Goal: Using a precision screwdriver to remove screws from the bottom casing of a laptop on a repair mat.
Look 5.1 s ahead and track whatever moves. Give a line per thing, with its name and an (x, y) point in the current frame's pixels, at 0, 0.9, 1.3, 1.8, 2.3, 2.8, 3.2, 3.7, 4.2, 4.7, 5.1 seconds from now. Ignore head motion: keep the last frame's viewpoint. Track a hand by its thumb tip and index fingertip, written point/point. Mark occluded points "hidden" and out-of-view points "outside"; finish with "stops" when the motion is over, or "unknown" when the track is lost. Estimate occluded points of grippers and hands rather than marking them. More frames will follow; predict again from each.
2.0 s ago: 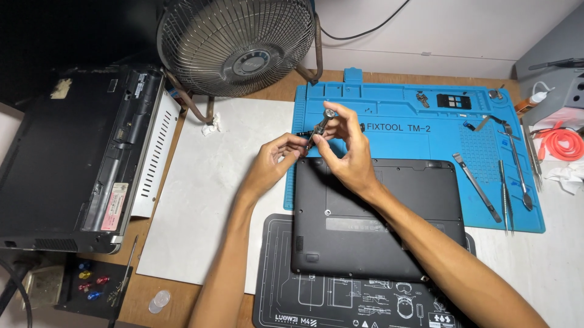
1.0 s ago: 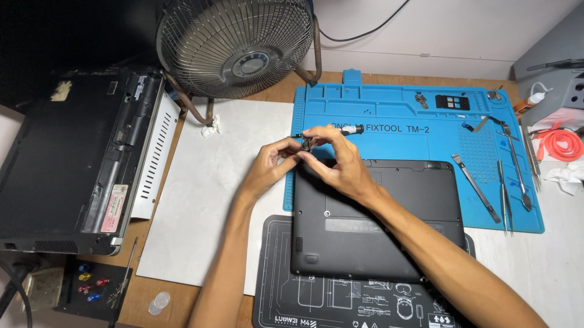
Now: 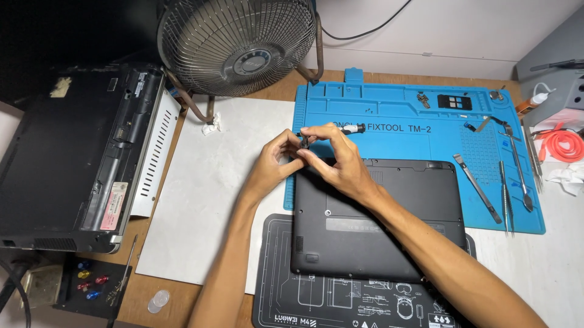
black and silver precision screwdriver: (304, 142) (307, 139) (304, 140) (303, 141) (303, 140) (315, 131) (326, 124) (447, 82) (423, 83) (368, 135) (374, 146)
left hand: (308, 159)/(305, 148) (308, 154)/(310, 149) (309, 156)/(309, 148) (307, 156)/(311, 149) (308, 159)/(305, 146) (309, 159)/(310, 153) (309, 151)/(312, 151) (367, 110)/(364, 113) (353, 125)/(353, 130) (291, 191)/(295, 177) (287, 190)/(290, 170)
right hand: (302, 152)/(304, 128) (306, 150)/(305, 125) (302, 153)/(301, 129) (302, 153)/(300, 127) (305, 151)/(302, 127) (316, 139)/(321, 112) (325, 130)/(342, 99) (447, 84)/(494, 71) (425, 91)/(441, 63) (366, 141)/(377, 156) (356, 175)/(383, 165)

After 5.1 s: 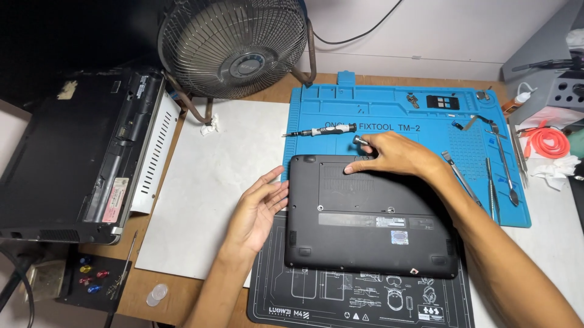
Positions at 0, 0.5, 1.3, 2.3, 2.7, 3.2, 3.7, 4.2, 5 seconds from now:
black laptop with hologram sticker: (369, 215) (373, 216) (381, 234) (398, 242) (399, 243) (399, 243) (399, 243) (399, 239) (392, 238)
black and silver precision screwdriver: (363, 143) (370, 142) (447, 199) (461, 215) (437, 179) (451, 139) (538, 144) (538, 143) (478, 156)
white and black screwdriver: (323, 131) (323, 131) (323, 131) (323, 131) (346, 125) (434, 114) (529, 122) (519, 130) (527, 142)
left hand: (279, 184)/(283, 166) (298, 210)/(290, 184) (366, 158)/(366, 148) (379, 152)/(382, 144) (331, 134)/(345, 121) (432, 120)/(422, 106) (451, 131)/(443, 125) (412, 153)/(400, 162) (414, 167)/(386, 165)
right hand: (347, 171)/(373, 161) (355, 176)/(382, 161) (419, 201)/(442, 214) (436, 223)/(465, 236) (417, 176)/(435, 193) (427, 136)/(435, 127) (522, 152)/(533, 150) (520, 145)/(539, 143) (462, 158)/(463, 153)

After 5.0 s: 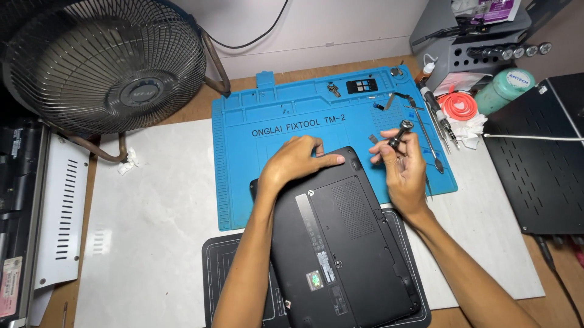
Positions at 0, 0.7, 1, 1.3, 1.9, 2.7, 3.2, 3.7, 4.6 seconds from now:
black laptop with hologram sticker: (336, 239) (347, 242) (343, 243) (340, 243) (342, 244) (342, 243) (341, 228) (387, 209) (382, 207)
black and silver precision screwdriver: (397, 139) (465, 214) (401, 157) (443, 147) (420, 144) (421, 140) (460, 253) (509, 175) (352, 161)
flat metal pry tool: (381, 150) (381, 150) (381, 150) (422, 155) (406, 150) (409, 117) stops
metal tweezers: (425, 169) (425, 169) (425, 169) (429, 149) (410, 146) (415, 118) (413, 124) stops
left hand: (342, 162)/(317, 165) (346, 156)/(326, 168) (333, 160)/(324, 166) (332, 161)/(322, 167) (333, 161)/(324, 169) (332, 161)/(323, 168) (316, 140)/(308, 154) (323, 161)/(327, 148) (313, 177)/(316, 153)
right hand: (383, 144)/(384, 138) (427, 220)/(444, 229) (397, 173)/(405, 170) (422, 167)/(430, 161) (412, 163)/(417, 158) (403, 154)/(419, 154) (426, 264)/(448, 257) (473, 173)/(500, 172) (344, 170)/(346, 158)

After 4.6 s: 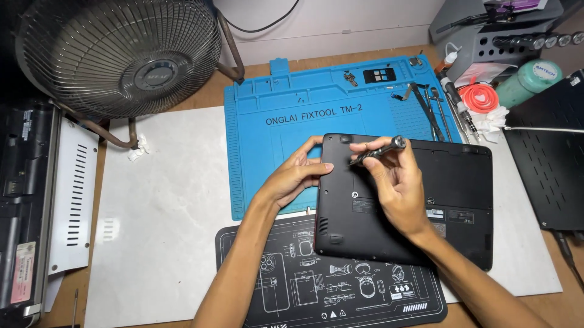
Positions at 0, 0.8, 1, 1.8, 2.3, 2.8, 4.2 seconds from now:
black and silver precision screwdriver: (376, 152) (379, 128) (376, 131) (374, 125) (367, 129) (371, 126) (371, 127)
left hand: (331, 169)/(333, 144) (333, 167)/(336, 146) (333, 167)/(336, 146) (340, 153)/(334, 141) (333, 151)/(327, 144) (334, 152)/(330, 134) (343, 157)/(346, 141)
right hand: (367, 161)/(369, 149) (374, 135)/(399, 115) (367, 138)/(389, 119) (365, 135)/(384, 110) (360, 139)/(376, 116) (367, 136)/(381, 111) (368, 137)/(380, 114)

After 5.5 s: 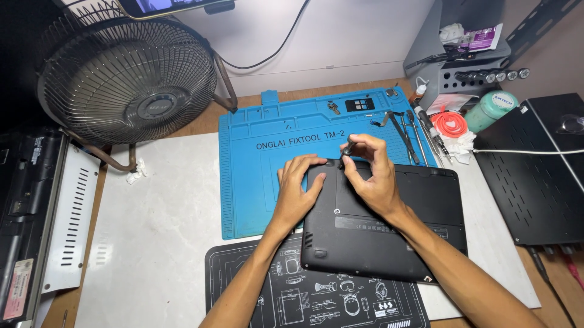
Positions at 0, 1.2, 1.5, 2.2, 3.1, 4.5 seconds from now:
black and silver precision screwdriver: (347, 149) (354, 147) (349, 153) (356, 147) (356, 157) (345, 201)
left hand: (325, 176)/(327, 163) (323, 175)/(327, 163) (330, 177)/(328, 170) (283, 132)/(283, 129) (313, 162)/(310, 164) (327, 176)/(330, 162)
right hand: (344, 159)/(353, 138) (350, 156)/(364, 131) (345, 160)/(369, 133) (351, 153)/(376, 128) (352, 163)/(376, 138) (340, 208)/(351, 193)

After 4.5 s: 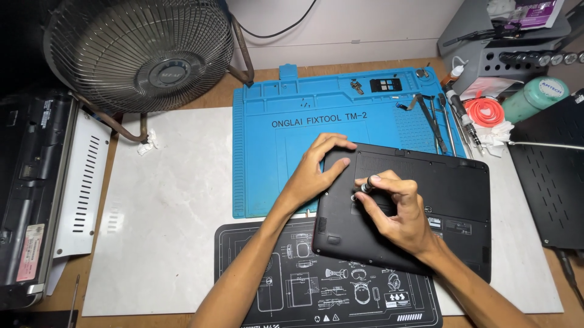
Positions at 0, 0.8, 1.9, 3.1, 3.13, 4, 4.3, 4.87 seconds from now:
left hand: (347, 160)/(352, 145) (354, 188)/(361, 177) (356, 195)/(360, 183) (356, 195)/(361, 182) (356, 195)/(361, 182) (357, 195)/(358, 187) stops

